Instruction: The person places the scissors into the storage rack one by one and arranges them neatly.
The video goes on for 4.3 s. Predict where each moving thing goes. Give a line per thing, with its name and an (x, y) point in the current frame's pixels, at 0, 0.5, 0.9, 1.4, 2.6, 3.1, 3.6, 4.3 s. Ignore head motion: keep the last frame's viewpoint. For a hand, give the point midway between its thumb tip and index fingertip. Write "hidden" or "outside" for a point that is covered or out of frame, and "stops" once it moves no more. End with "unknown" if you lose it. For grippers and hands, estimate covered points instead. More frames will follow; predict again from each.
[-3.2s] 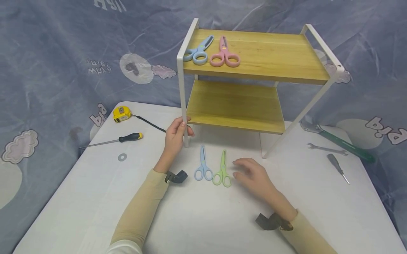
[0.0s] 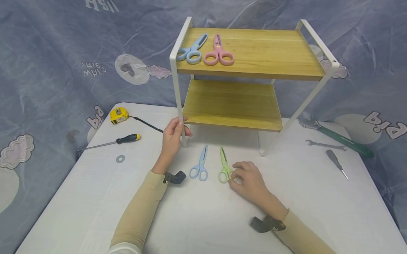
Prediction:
green scissors: (226, 168) (225, 165) (223, 168) (223, 168) (222, 168) (225, 168) (227, 171) (237, 164)
right hand: (237, 181) (237, 175) (238, 176) (238, 177) (238, 177) (241, 181) (240, 175) (248, 163)

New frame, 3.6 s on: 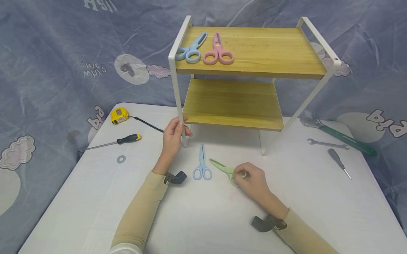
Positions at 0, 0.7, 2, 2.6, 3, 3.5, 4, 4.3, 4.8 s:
green scissors: (228, 171) (238, 163) (231, 169) (230, 167) (230, 167) (231, 166) (237, 155) (246, 150) (268, 94)
right hand: (240, 175) (249, 163) (235, 182) (234, 181) (234, 180) (234, 179) (242, 169) (256, 162) (283, 104)

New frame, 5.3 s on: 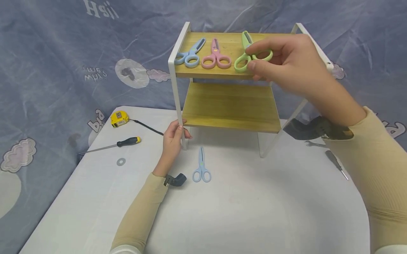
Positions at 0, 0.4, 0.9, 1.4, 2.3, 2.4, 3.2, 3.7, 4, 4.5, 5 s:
right hand: (253, 60) (249, 60) (250, 59) (254, 57) (255, 58) (255, 59) (255, 59) (255, 58) (255, 57) (265, 69) (243, 150)

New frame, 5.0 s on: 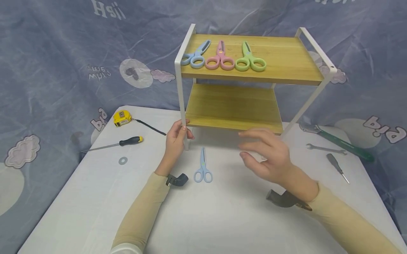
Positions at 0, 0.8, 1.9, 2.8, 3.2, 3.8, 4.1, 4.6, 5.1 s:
right hand: (247, 150) (217, 176) (215, 188) stops

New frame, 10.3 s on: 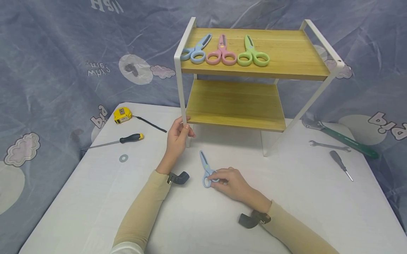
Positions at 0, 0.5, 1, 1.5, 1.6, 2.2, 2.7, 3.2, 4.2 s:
light blue scissors: (209, 170) (209, 170) (208, 170) (209, 170) (210, 169) (239, 152) (286, 120) (316, 55) (292, 52)
right hand: (214, 183) (214, 182) (215, 182) (216, 181) (217, 181) (248, 168) (308, 142) (327, 70) (301, 58)

